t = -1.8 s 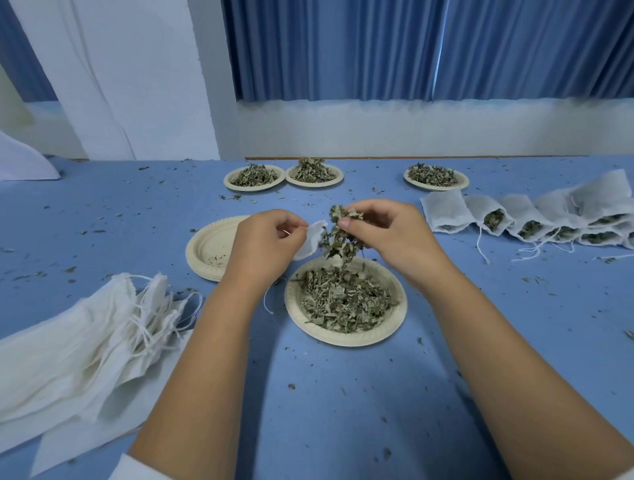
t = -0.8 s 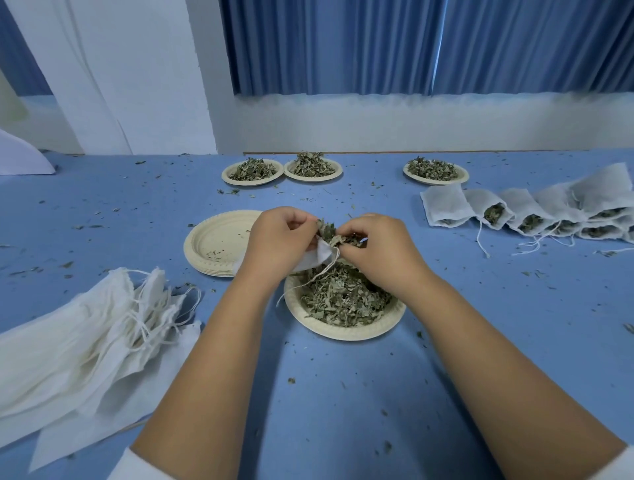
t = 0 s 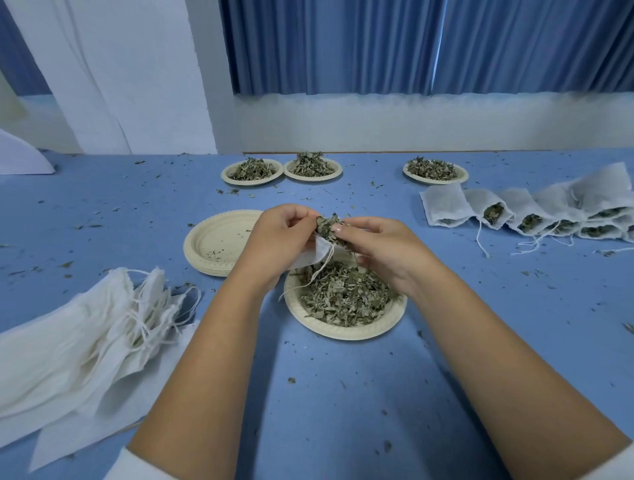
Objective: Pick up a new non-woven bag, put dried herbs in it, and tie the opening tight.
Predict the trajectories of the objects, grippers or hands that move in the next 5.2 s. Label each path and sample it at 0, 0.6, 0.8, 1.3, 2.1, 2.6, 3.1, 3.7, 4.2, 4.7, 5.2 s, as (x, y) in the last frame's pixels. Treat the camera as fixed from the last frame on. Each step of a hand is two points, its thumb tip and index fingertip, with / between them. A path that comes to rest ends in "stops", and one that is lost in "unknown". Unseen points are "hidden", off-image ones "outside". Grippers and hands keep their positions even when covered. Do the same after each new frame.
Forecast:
white non-woven drawstring bag: (311, 253) (322, 257) (316, 250) (320, 256) (318, 256) (314, 249) (315, 253) (288, 219) (270, 214) (272, 219) (286, 227)
clump of dried herbs: (331, 230) (340, 234) (333, 234) (328, 233) (341, 249) (325, 235) (325, 231) (293, 202) (269, 202) (272, 205) (286, 218)
small pinch of dried herbs: hidden hidden hidden hidden hidden hidden hidden (270, 272) (267, 267) (275, 262) (335, 233)
left hand: (309, 221)/(322, 220) (322, 221)/(328, 223) (308, 217)/(316, 218) (318, 222)/(326, 224) (319, 223)/(325, 224) (304, 217)/(312, 214) (314, 224)/(317, 228) (270, 194)/(276, 195) (246, 192)/(253, 192) (248, 195)/(254, 195) (264, 201)/(270, 206)
right hand: (327, 228)/(334, 227) (331, 245)/(343, 238) (347, 237)/(342, 232) (334, 236)/(331, 229) (334, 255)/(321, 257) (338, 238)/(342, 236) (328, 235)/(332, 232) (328, 235)/(323, 239) (261, 275)/(290, 269) (275, 263)/(291, 267) (321, 240)/(332, 237)

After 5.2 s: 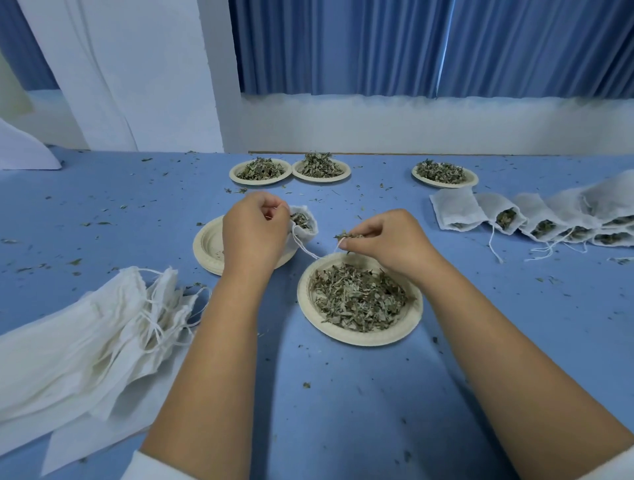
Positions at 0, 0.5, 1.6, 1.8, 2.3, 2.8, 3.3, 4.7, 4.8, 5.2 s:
white non-woven drawstring bag: (300, 229) (318, 236) (331, 254) (333, 249) (335, 248) (334, 250) (323, 244) (323, 248) (322, 247) (331, 252)
clump of dried herbs: (300, 220) (321, 228) hidden hidden hidden hidden hidden hidden hidden hidden
left hand: (278, 202)/(284, 207) (303, 211)/(308, 216) (339, 227)/(344, 230) (335, 225)/(338, 230) (340, 221)/(346, 226) (337, 220)/(344, 224) (314, 219)/(319, 223) (313, 220)/(317, 226) (309, 218)/(312, 224) (322, 223)/(328, 228)
right hand: (335, 243)/(345, 240) (342, 245)/(349, 243) (341, 243)/(340, 236) (339, 245)/(347, 226) (345, 239)/(343, 236) (337, 248)/(341, 266) (331, 251)/(337, 250) (395, 201)/(390, 215) (409, 198)/(402, 213) (341, 232)/(341, 239)

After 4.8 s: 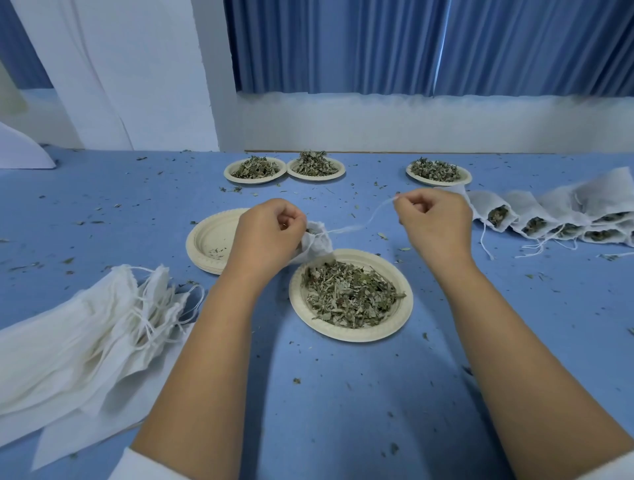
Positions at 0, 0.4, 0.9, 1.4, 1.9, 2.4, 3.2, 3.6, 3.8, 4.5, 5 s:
white non-woven drawstring bag: (313, 244) (322, 249) (320, 249) (283, 228) (308, 244) (312, 247) (323, 254) (328, 254) (328, 247) (335, 256) (326, 243)
clump of dried herbs: hidden hidden hidden hidden (345, 277) (346, 228) (339, 239) (336, 236) stops
left hand: (300, 216)/(303, 222) (313, 221)/(318, 225) (312, 220)/(315, 226) (268, 199)/(276, 202) (299, 219)/(302, 223) (303, 221)/(305, 227) (325, 224)/(325, 229) (328, 224)/(330, 229) (322, 219)/(326, 224) (339, 230)/(343, 237) (312, 217)/(315, 222)
right hand: (399, 195)/(393, 211) (332, 230)/(332, 237) (335, 235)/(322, 231) (348, 259)/(344, 254) (334, 281)/(332, 271) (345, 227)/(349, 218) (343, 246)/(342, 229) (340, 244)/(331, 236) (339, 238)/(331, 224) (340, 245)/(339, 243) (346, 230)/(344, 234)

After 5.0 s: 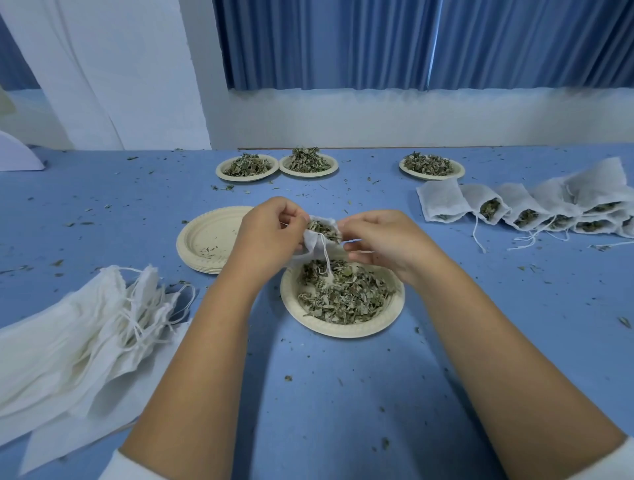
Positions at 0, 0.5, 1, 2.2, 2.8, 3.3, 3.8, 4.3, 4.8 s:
white non-woven drawstring bag: (317, 240) (317, 245) (310, 225) (302, 230) (308, 228) (306, 223) (307, 235) (298, 229) (301, 231)
clump of dried herbs: hidden hidden hidden hidden hidden hidden (343, 282) (345, 265) (345, 200)
left hand: (301, 214)/(305, 219) (313, 218)/(318, 225) (294, 206)/(300, 212) (284, 206)/(289, 213) (297, 203)/(301, 211) (288, 197)/(295, 203) (292, 213)/(294, 221) (278, 202)/(283, 209) (284, 206)/(288, 213)
right hand: (337, 226)/(335, 230) (330, 252)/(309, 247) (310, 234)/(327, 232) (327, 231)/(323, 231) (321, 256)/(308, 257) (330, 240)/(308, 217) (332, 295)/(330, 275) (332, 273)/(330, 260) (341, 204)/(345, 192)

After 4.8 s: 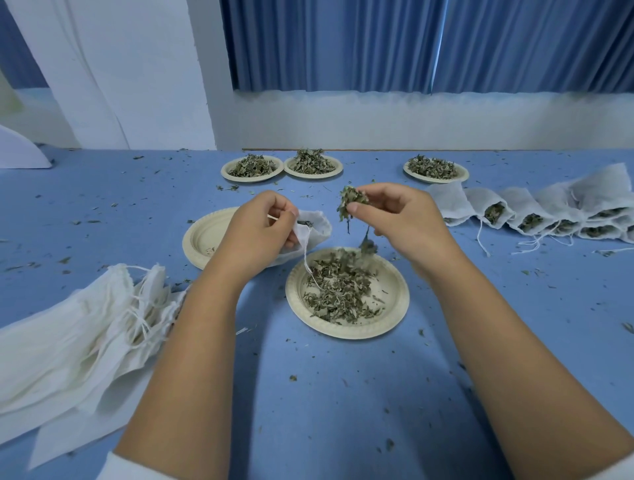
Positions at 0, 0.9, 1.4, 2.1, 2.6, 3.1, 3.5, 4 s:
white non-woven drawstring bag: (307, 233) (315, 239) (330, 250) (319, 237) (319, 230) (322, 246) (313, 227) (322, 235)
clump of dried herbs: (352, 202) (331, 223) (338, 238) (325, 221) hidden hidden hidden hidden
left hand: (291, 207)/(294, 214) (303, 208)/(310, 213) (328, 223)/(331, 228) (310, 208)/(315, 213) (306, 204)/(314, 209) (323, 214)/(329, 221) (296, 197)/(304, 205) (318, 212)/(324, 219)
right hand: (348, 206)/(351, 194) (327, 230)/(329, 221) (338, 250)/(332, 246) (329, 229)/(326, 212) (330, 245)/(306, 220) (329, 257)/(338, 259) (326, 240)/(320, 230) (335, 245)/(326, 260)

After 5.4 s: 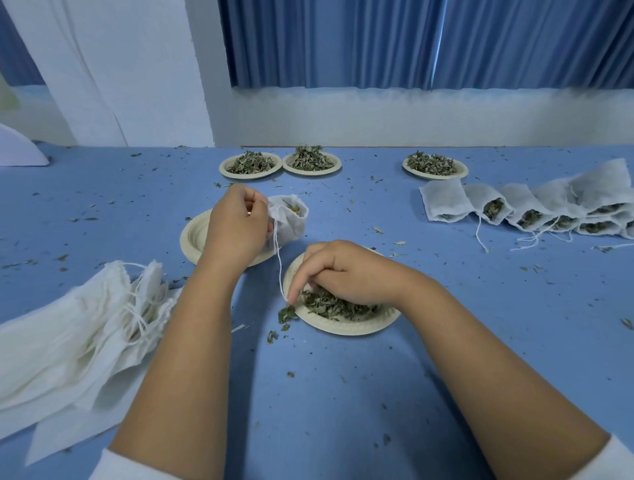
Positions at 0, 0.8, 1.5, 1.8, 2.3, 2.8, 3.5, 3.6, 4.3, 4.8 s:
white non-woven drawstring bag: (285, 221) (295, 224) (307, 239) (305, 238) (318, 245) (313, 247) (309, 231) (309, 230) (317, 239) (312, 237)
small pinch of dried herbs: (287, 314) (292, 305) (326, 222) (319, 227) hidden hidden hidden hidden hidden hidden
clump of dried herbs: hidden hidden hidden hidden hidden (354, 280) (347, 252) (349, 243) (346, 206) (335, 225)
left hand: (255, 195)/(263, 201) (266, 199)/(275, 205) (292, 211)/(295, 216) (300, 210)/(301, 217) (314, 220)/(316, 226) (297, 221)/(299, 228) (294, 201)/(298, 208) (294, 201)/(297, 208) (305, 208)/(308, 217) (303, 208)/(313, 213)
right hand: (317, 275)/(283, 298) (281, 314)/(279, 310) (321, 223)/(324, 224) (315, 230)/(312, 223) (326, 248)/(321, 257) (336, 304)/(330, 258) (346, 247)/(331, 236) (349, 235)/(336, 222) (348, 201)/(349, 181) (331, 224)/(330, 213)

